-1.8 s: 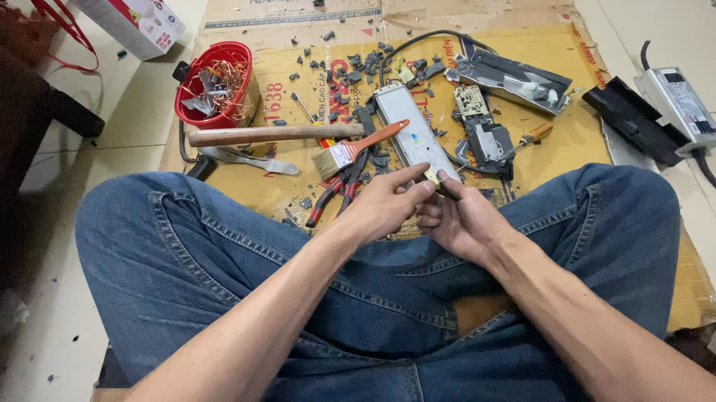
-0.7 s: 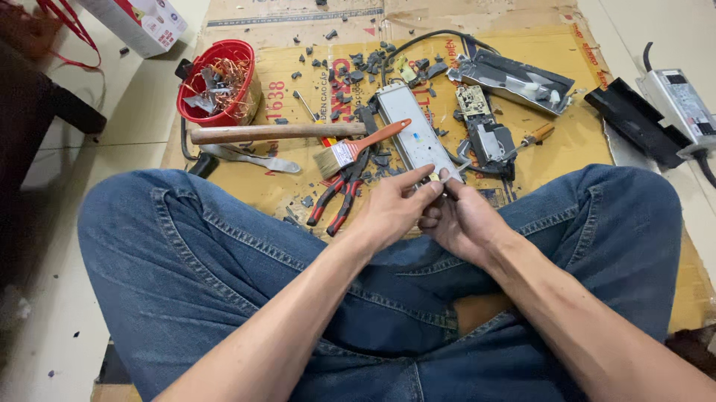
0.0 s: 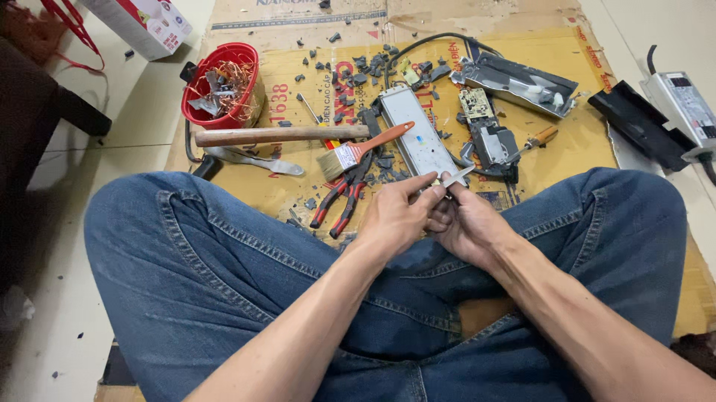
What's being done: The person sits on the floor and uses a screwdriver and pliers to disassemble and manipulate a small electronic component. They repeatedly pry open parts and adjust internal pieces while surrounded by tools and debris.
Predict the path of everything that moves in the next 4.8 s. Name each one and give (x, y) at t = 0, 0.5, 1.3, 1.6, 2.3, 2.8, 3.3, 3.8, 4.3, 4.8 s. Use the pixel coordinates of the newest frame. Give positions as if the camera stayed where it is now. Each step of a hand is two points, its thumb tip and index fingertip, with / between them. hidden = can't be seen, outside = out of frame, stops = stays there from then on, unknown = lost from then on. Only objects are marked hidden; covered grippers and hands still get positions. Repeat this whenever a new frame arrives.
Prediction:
knife with yellow handle: (422, 199) (412, 202) (423, 199) (400, 205) (406, 200) (421, 199) (388, 200) (418, 195) (391, 188) (400, 198)
left hand: (439, 190)/(436, 175) (441, 186)/(438, 173) (444, 193)/(441, 178) (432, 179)/(434, 172) (443, 186)/(440, 173) (437, 189)/(436, 175) (410, 169)/(412, 172) (445, 187)/(444, 174) (418, 164)/(422, 167) (436, 184)/(438, 175)
right hand: (441, 167)/(438, 189) (443, 169)/(442, 194) (439, 168)/(445, 190) (434, 171)/(437, 193) (439, 168)/(441, 191) (438, 174)/(442, 192) (451, 169)/(455, 191) (442, 170)/(448, 189) stops

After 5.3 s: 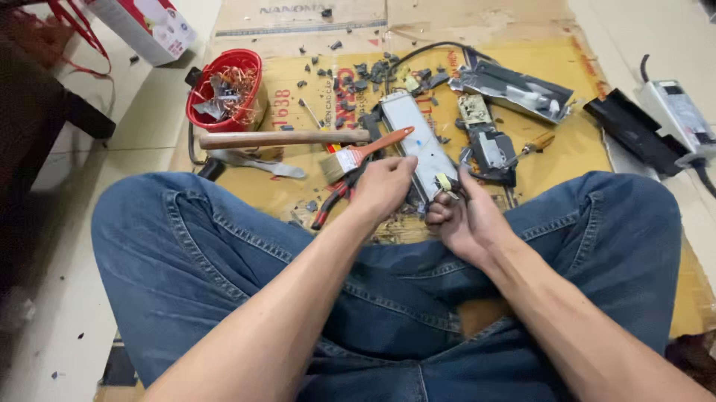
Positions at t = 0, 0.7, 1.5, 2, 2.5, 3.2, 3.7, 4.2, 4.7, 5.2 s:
knife with yellow handle: (385, 186) (387, 186) (397, 196) (389, 203) (394, 198) (395, 198) (406, 195) (398, 201) (392, 195) (392, 175)
small taped transformer: (445, 184) (449, 172) (435, 182) (420, 189) (434, 182) (434, 180) (433, 182) (435, 182) (434, 179) (426, 185)
left hand: (419, 158)/(418, 162) (410, 165)/(413, 171) (426, 179)/(424, 182) (410, 185)/(412, 194) (424, 174)/(425, 164) (427, 186)/(429, 167) (423, 188)/(426, 171) (419, 185)/(428, 170) (431, 169)/(427, 164) (418, 178)/(418, 180)
right hand: (455, 162)/(453, 191) (459, 157)/(426, 179) (442, 175)/(427, 194) (421, 189)/(413, 180) (434, 176)/(435, 177) (436, 182)/(436, 179) (436, 182)/(436, 181) (434, 178)/(436, 180) (436, 175)/(439, 178) (430, 182)/(430, 183)

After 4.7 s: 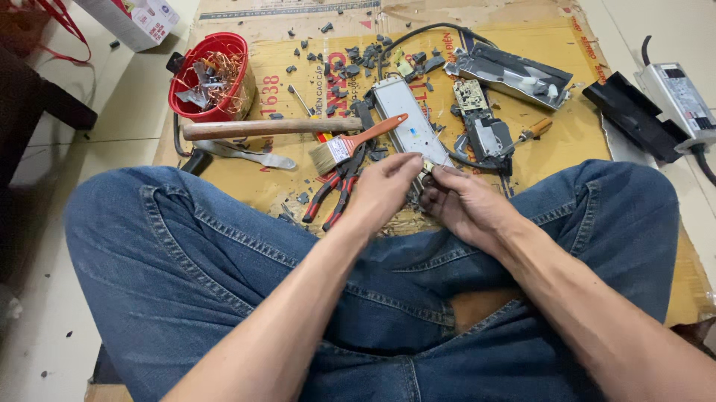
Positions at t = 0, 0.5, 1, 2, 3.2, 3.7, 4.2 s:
knife with yellow handle: (384, 188) (384, 167) (344, 170) (404, 186) (401, 193) (391, 183) (387, 182)
small taped transformer: (427, 171) (419, 177) (412, 178) (433, 173) (437, 174) (436, 167) (428, 170)
left hand: (424, 161)/(420, 155) (411, 170)/(411, 172) (365, 169)/(370, 181) (417, 176)/(427, 159) (418, 173)/(423, 166) (426, 154)/(426, 164) (430, 171)/(411, 178)
right hand: (429, 166)/(432, 169) (423, 174)/(424, 174) (420, 180)/(418, 182) (444, 164)/(424, 170) (439, 162)/(428, 168) (448, 156)/(436, 166) (434, 162)/(423, 165)

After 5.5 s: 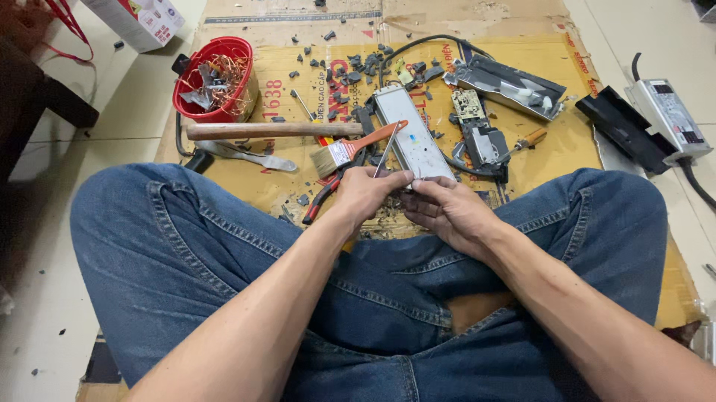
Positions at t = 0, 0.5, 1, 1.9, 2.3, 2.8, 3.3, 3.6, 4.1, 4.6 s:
small taped transformer: (411, 186) (408, 188) (407, 191) (409, 191) (408, 192) (406, 189) (396, 186) (399, 186) (408, 188) (422, 180)
left hand: (407, 180)/(394, 184) (401, 185)/(398, 192) (398, 188)/(397, 197) (409, 180)/(399, 186) (398, 184)/(396, 188) (391, 186)/(395, 192) (385, 178)/(386, 183) (382, 178)/(382, 180) (387, 181)/(387, 183) (374, 178)/(376, 184)
right hand: (412, 184)/(419, 183) (411, 180)/(415, 184) (410, 184)/(409, 191) (412, 185)/(408, 189) (413, 183)/(410, 190) (412, 182)/(409, 188) (399, 175)/(404, 187) (403, 173)/(411, 185) (408, 175)/(410, 185) (429, 162)/(425, 177)

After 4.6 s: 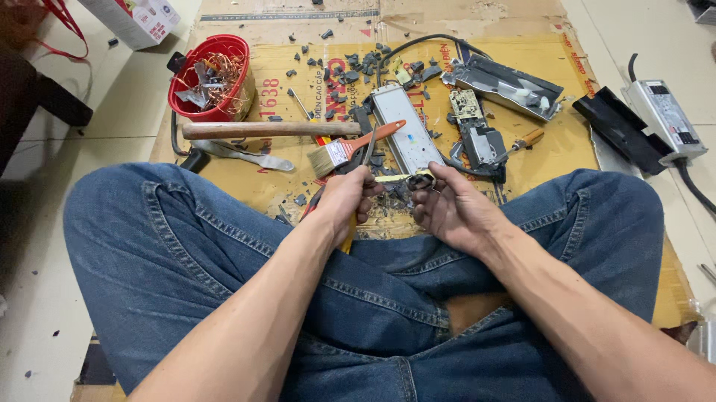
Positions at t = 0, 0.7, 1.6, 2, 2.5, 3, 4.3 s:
knife with yellow handle: (360, 186) (358, 182) (361, 180) (369, 176) (372, 186) (361, 192) (382, 208)
small taped transformer: (421, 181) (410, 195) (412, 191) (414, 187) (411, 190) (407, 184) (404, 188)
strip of pale yellow tape: (390, 178) (386, 180) (379, 135) (425, 169) stops
left hand: (372, 178)/(375, 185) (369, 173)/(367, 177) (403, 145)/(393, 161) (399, 172)/(389, 144) (402, 187)/(399, 177) (374, 166)/(381, 181) (380, 176)/(396, 194)
right hand: (428, 162)/(424, 177) (409, 184)/(409, 188) (418, 192)/(415, 181) (420, 190)/(415, 181) (416, 183)/(420, 180) (413, 177)/(420, 177) (404, 194)/(407, 177)

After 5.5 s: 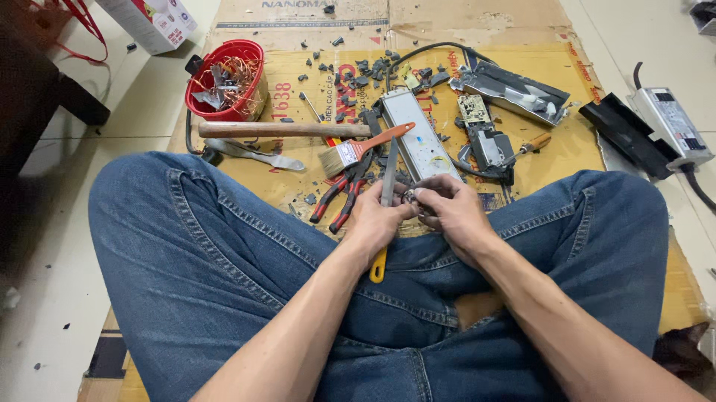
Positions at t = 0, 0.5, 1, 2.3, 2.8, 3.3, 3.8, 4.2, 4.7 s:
knife with yellow handle: (386, 207) (384, 206) (382, 203) (369, 205) (370, 208) (358, 202) (374, 204) stops
small taped transformer: (409, 197) (407, 202) (404, 200) (410, 189) (419, 194) (463, 175) (410, 189) (407, 194) (410, 197)
left hand: (416, 210)/(406, 192) (410, 215)/(404, 193) (400, 212)/(401, 187) (400, 182)/(397, 184) (407, 195)/(394, 193) (374, 173)/(373, 182) (402, 185)/(398, 185) (397, 187)/(406, 197) (409, 191)/(398, 186)
right hand: (415, 193)/(418, 185) (411, 198)/(413, 201) (407, 196)/(413, 190) (415, 187)/(413, 180) (429, 180)/(426, 184) (469, 160)/(472, 172) (412, 192)/(412, 191) stops

